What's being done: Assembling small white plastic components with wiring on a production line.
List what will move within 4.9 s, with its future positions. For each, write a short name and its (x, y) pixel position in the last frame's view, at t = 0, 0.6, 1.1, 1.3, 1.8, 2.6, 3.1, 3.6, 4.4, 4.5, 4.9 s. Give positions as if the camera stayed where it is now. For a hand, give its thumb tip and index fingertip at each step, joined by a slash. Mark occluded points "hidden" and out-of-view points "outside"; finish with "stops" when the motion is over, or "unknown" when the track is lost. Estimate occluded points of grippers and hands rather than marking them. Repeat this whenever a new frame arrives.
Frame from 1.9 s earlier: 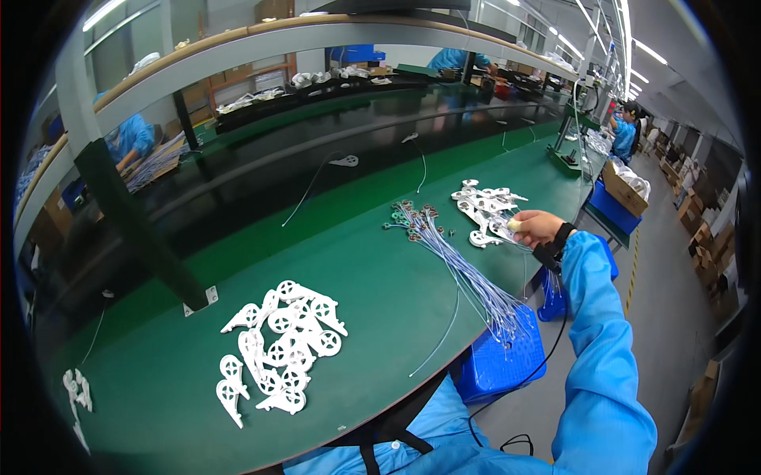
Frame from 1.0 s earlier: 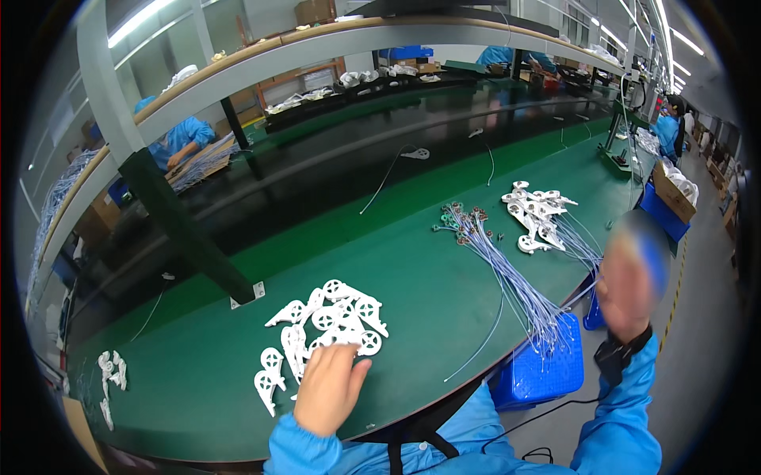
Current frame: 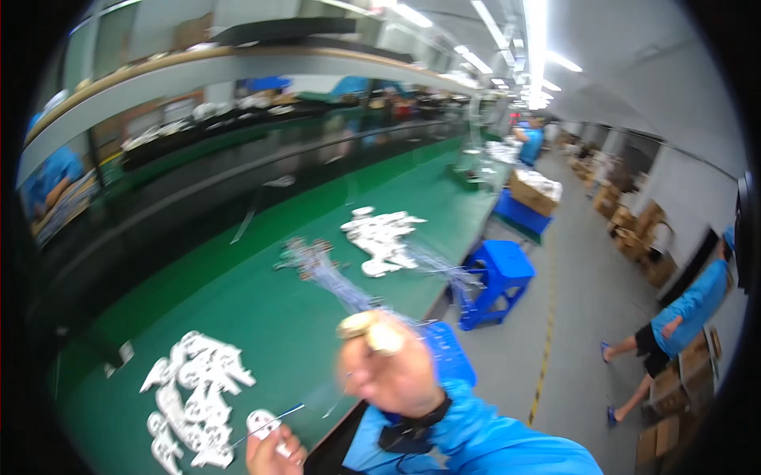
white plastic spoked housing: (266, 429) (249, 440) (248, 445) (244, 446) outside outside (266, 456) (263, 456) (260, 458) stops
blue wire with small circuit board: (291, 411) (337, 417) (346, 413) (353, 431) (314, 474) outside outside outside outside stops
left hand: (276, 435)/(273, 423) (268, 443)/(262, 430) (264, 442)/(264, 436) (255, 444)/(259, 439) outside/(286, 471) outside (274, 467)/(272, 443) (277, 470)/(271, 444) (261, 467)/(278, 445) (259, 466)/(277, 445) (260, 469)/(274, 450)
right hand: (389, 327)/(356, 322) (475, 336)/(455, 325) (475, 363)/(454, 356) (471, 365)/(453, 364) (379, 422)/(358, 419) (308, 451)/(284, 431) (296, 464)/(276, 447) (294, 466)/(281, 451) (296, 463)/(274, 450) (295, 463)/(272, 450) (293, 464)/(271, 456)

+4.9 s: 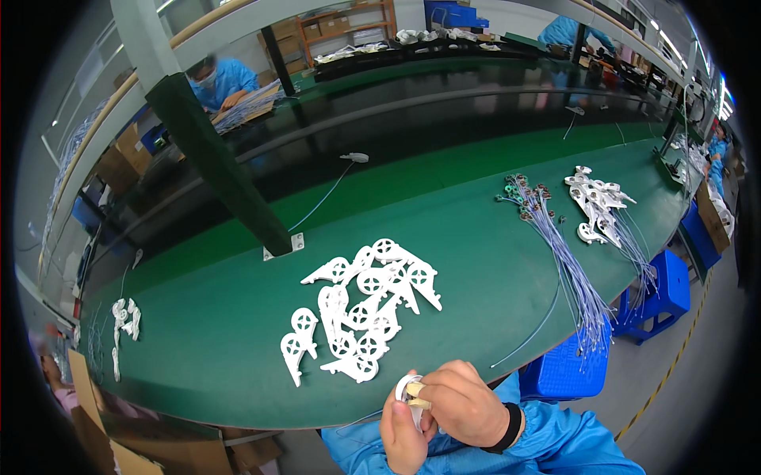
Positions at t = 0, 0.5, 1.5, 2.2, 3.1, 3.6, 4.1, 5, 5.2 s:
white plastic spoked housing: (409, 393) (409, 395) (405, 389) (405, 383) (391, 417) (97, 269) (288, 66) (452, 164) (452, 164)
blue wire with small circuit board: (366, 417) (370, 418) (362, 424) (363, 424) (358, 425) (427, 324) (397, 241) (362, 146) (362, 146)
left hand: (393, 398)/(416, 382) (407, 407)/(408, 379) (392, 390)/(422, 393) (393, 382)/(423, 385) (404, 398)/(430, 402) (385, 420)/(390, 404) (358, 415)/(352, 407) (359, 378)/(348, 356) (362, 382)/(352, 366)
right hand: (431, 404)/(420, 390) (428, 403)/(422, 393) (428, 397)/(413, 377) (430, 392)/(418, 375) (424, 411)/(418, 377) (488, 149)/(469, 149) (345, 50)/(345, 48) (578, 237)/(580, 241) (587, 256)/(587, 261)

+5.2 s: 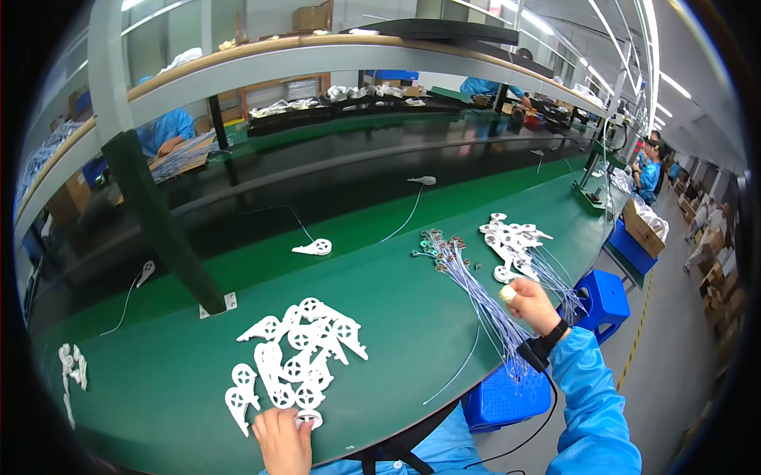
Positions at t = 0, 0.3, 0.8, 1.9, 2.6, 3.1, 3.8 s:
white plastic spoked housing: (306, 419) (309, 425) (300, 429) (296, 432) (332, 413) (321, 420) (313, 426)
blue wire with small circuit board: hidden hidden (499, 316) (539, 287) (454, 250) (416, 396) (426, 410)
left hand: (306, 427)/(294, 413) (308, 429)/(297, 419) (303, 434)/(286, 422) (301, 435)/(287, 424) (344, 423)/(332, 406) (335, 427)/(322, 410) (317, 425)/(317, 417)
right hand: (503, 293)/(504, 298) (488, 269)/(489, 272) (478, 272)/(485, 274) (560, 221)/(557, 223) (585, 219)/(567, 198) (561, 339)/(544, 323) (578, 351)/(566, 326)

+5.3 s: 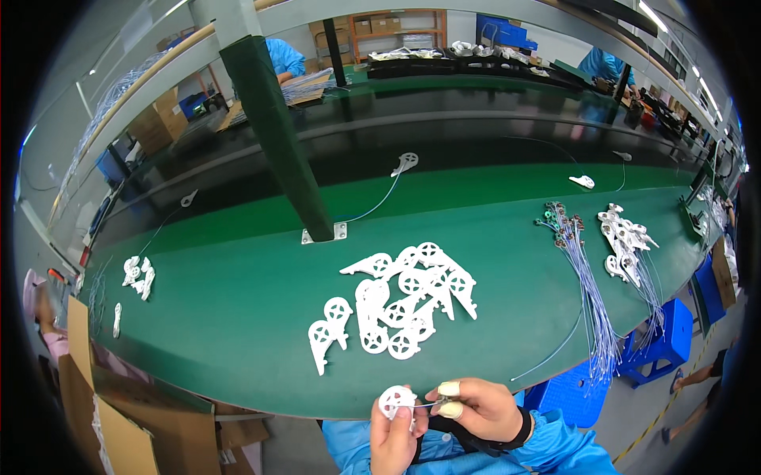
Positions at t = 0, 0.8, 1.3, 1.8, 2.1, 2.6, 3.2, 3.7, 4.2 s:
white plastic spoked housing: (398, 404) (446, 375) (455, 384) (456, 388) (452, 392) (448, 392) (439, 391) (452, 382) (448, 384)
blue wire with small circuit board: (419, 406) (407, 395) (415, 394) (418, 407) (415, 411) (401, 430) hidden hidden (401, 422)
left hand: (399, 406)/(408, 398) (419, 382)/(439, 366) (433, 389)/(442, 364) (429, 392)/(441, 369) (431, 399)/(434, 374) (412, 388)/(444, 381) (409, 383)/(446, 403) (417, 386)/(443, 386) (424, 388)/(439, 374)
right hand: (445, 411)/(438, 388) (457, 402)/(452, 378) (454, 395)/(458, 377) (456, 394)/(457, 381) (451, 396)/(452, 390) (444, 399)/(440, 380) (448, 402)/(439, 382) (444, 399)/(438, 379) (446, 393)/(447, 380)

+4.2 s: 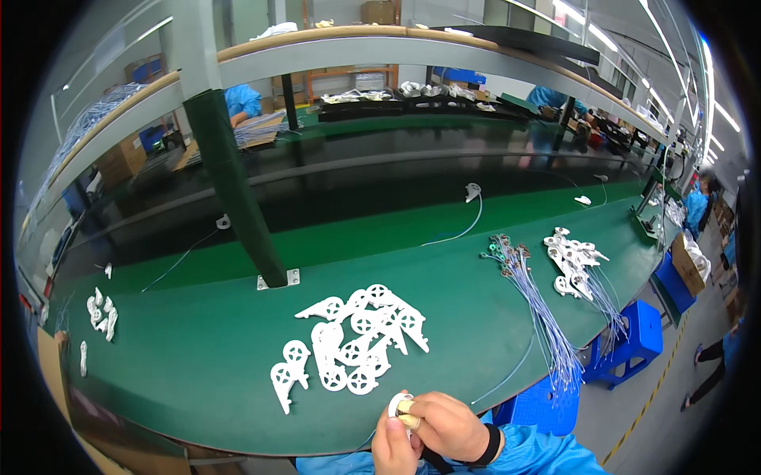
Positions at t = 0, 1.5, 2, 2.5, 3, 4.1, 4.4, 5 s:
white plastic spoked housing: (401, 407) (506, 161) stops
white plastic spoked housing: (413, 325) (405, 317) (442, 363) (440, 359) (427, 360) (415, 377) stops
blue wire with small circuit board: (365, 443) (505, 187) stops
blue wire with small circuit board: hidden hidden (541, 320) (549, 323) (590, 285) (591, 309) (558, 310) hidden
left hand: (388, 418)/(401, 405) (425, 333)/(417, 326) (439, 379)/(440, 369) (441, 376)/(437, 370) (425, 377)/(426, 363) (414, 388)/(414, 375) stops
right hand: (410, 420)/(409, 409) (541, 289)/(545, 290) (529, 272)/(533, 280) (534, 277)/(538, 282) (633, 203)/(622, 197) (663, 252)/(657, 254) (613, 257)/(607, 257) (521, 270)/(529, 273)

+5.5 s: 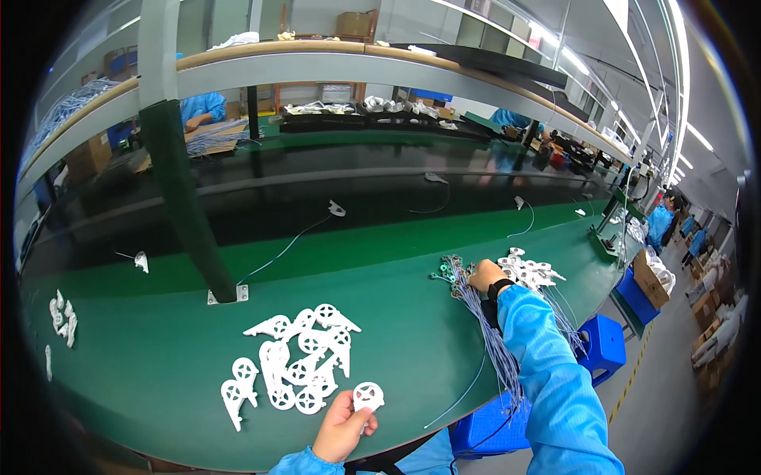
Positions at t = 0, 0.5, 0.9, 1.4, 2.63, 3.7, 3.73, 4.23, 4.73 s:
white plastic spoked housing: (367, 399) (370, 395) (368, 394) (370, 395) (381, 420) (376, 423) (376, 422) outside outside
blue wire with green circuit board: hidden (492, 313) (485, 321) (486, 350) (497, 401) (506, 407) (506, 406) (405, 465) (341, 469)
left hand: (368, 409)/(368, 398) (370, 407)/(370, 395) (368, 407)/(369, 396) (369, 409)/(369, 396) (389, 434)/(388, 414) (382, 433)/(381, 419) (382, 434)/(380, 419) outside outside
right hand: (470, 278)/(479, 273) (482, 269)/(485, 277) (470, 277)/(481, 274) (513, 258)/(508, 259) (590, 298)/(575, 267) (620, 333)/(615, 307) (619, 335)/(615, 309) (414, 405)/(388, 384) (378, 436)/(357, 415)

